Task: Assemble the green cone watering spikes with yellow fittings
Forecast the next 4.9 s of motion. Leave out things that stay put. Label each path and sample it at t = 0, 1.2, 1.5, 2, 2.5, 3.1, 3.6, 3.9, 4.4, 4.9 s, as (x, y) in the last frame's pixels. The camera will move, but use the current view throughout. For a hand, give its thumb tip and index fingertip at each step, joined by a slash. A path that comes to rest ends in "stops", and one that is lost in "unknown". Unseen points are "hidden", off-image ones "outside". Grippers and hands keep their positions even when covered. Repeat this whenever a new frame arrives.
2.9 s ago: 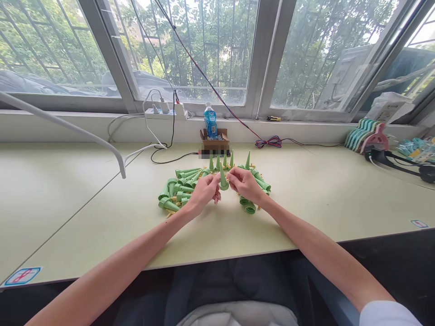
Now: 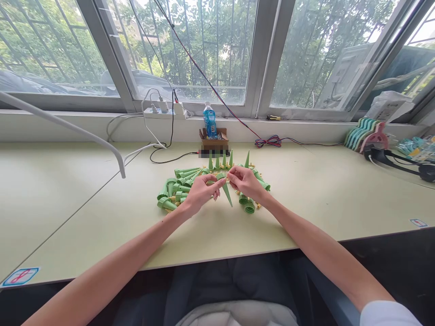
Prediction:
green cone watering spike: (226, 189) (225, 187) (225, 187) (225, 185) (224, 181) (226, 179) (226, 176) (224, 180) (225, 182) (224, 178)
left hand: (228, 181)/(220, 187) (230, 178)/(219, 179) (228, 175)/(221, 179) (231, 181)/(222, 188) (231, 185)/(225, 187) (227, 184)/(228, 183) (223, 172)/(220, 181) (225, 172)/(225, 184) (226, 175)/(225, 182) (229, 182)/(222, 183)

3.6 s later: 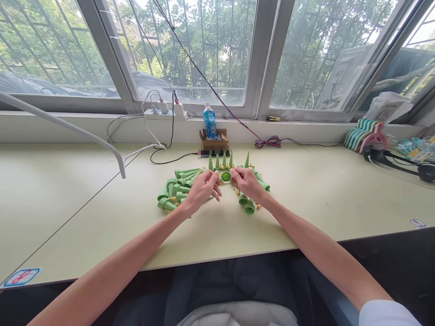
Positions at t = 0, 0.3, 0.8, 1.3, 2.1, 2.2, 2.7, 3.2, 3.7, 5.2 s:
green cone watering spike: (226, 177) (224, 181) (225, 183) (224, 178) (227, 178) (226, 178) (227, 179) (229, 188) (226, 177) (223, 179)
left hand: (223, 173)/(220, 181) (224, 173)/(225, 185) (225, 176)/(225, 183) (229, 183)/(222, 183) (224, 184)/(229, 179) (226, 183)/(228, 178) (225, 175)/(226, 192) (229, 182)/(224, 191) (226, 184)/(229, 181) (228, 181)/(227, 189)

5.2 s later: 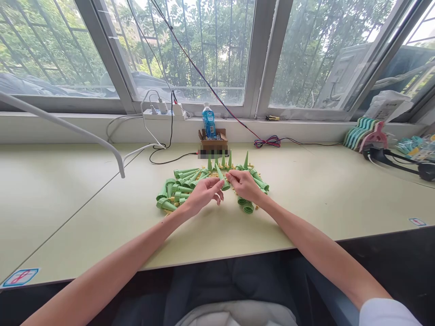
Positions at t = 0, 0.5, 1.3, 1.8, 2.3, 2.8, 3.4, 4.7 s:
green cone watering spike: (222, 178) (222, 178) (219, 177) (219, 197) stops
left hand: (227, 181)/(226, 189) (229, 185)/(227, 189) (226, 179)/(225, 183) (221, 188)/(222, 186) (220, 188)/(220, 190) (218, 177)/(216, 184) stops
right hand: (227, 174)/(238, 183) (227, 174)/(238, 183) (226, 172)/(233, 186) (229, 169)/(233, 183) (228, 170)/(233, 184) (228, 171)/(234, 184) (231, 180)/(236, 184) (236, 189)/(236, 192)

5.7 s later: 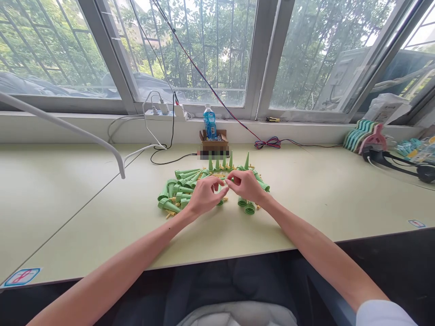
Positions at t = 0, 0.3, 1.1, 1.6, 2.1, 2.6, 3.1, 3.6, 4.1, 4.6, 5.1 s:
left hand: (228, 188)/(225, 189) (229, 187)/(226, 191) (227, 185)/(227, 189) (226, 186)/(226, 190) (225, 185)/(226, 187) (225, 181)/(224, 185) (224, 177)/(224, 184) stops
right hand: (228, 181)/(229, 184) (226, 182)/(228, 185) (226, 181)/(225, 186) (223, 183)/(225, 186) (224, 182)/(225, 186) (225, 180)/(224, 181) (222, 183)/(223, 180) (225, 178)/(222, 179) (224, 179)/(224, 178) stops

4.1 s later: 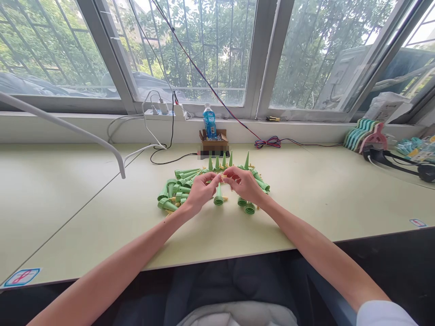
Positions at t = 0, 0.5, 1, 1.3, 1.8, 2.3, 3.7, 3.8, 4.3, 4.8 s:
green cone watering spike: (218, 197) (218, 197) (218, 197) (218, 197) (218, 197) (221, 203) (220, 195) (220, 195) (218, 192) (211, 181)
left hand: (224, 175)/(222, 183) (222, 175)/(219, 183) (222, 175)/(220, 184) (223, 183)/(222, 189) (222, 188)/(223, 193) (225, 190)/(222, 200) (222, 187)/(225, 188) (223, 188)/(225, 188) (221, 188)/(224, 189) (219, 179)/(218, 181)

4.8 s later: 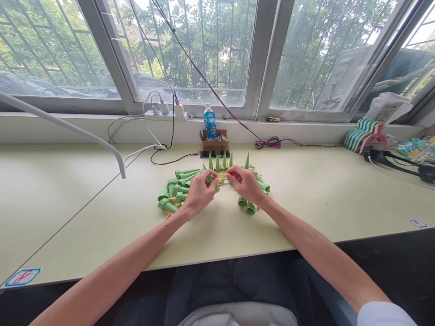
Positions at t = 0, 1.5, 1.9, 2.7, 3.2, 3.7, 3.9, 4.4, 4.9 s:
small yellow fitting: (227, 175) (221, 179) stops
right hand: (227, 175)/(227, 178) (224, 181)/(223, 183) (223, 183)/(221, 185) (223, 183)/(222, 187) (223, 181)/(227, 189) (223, 181)/(231, 191) (223, 180)/(231, 192) (222, 182)/(224, 187) (223, 180)/(230, 192)

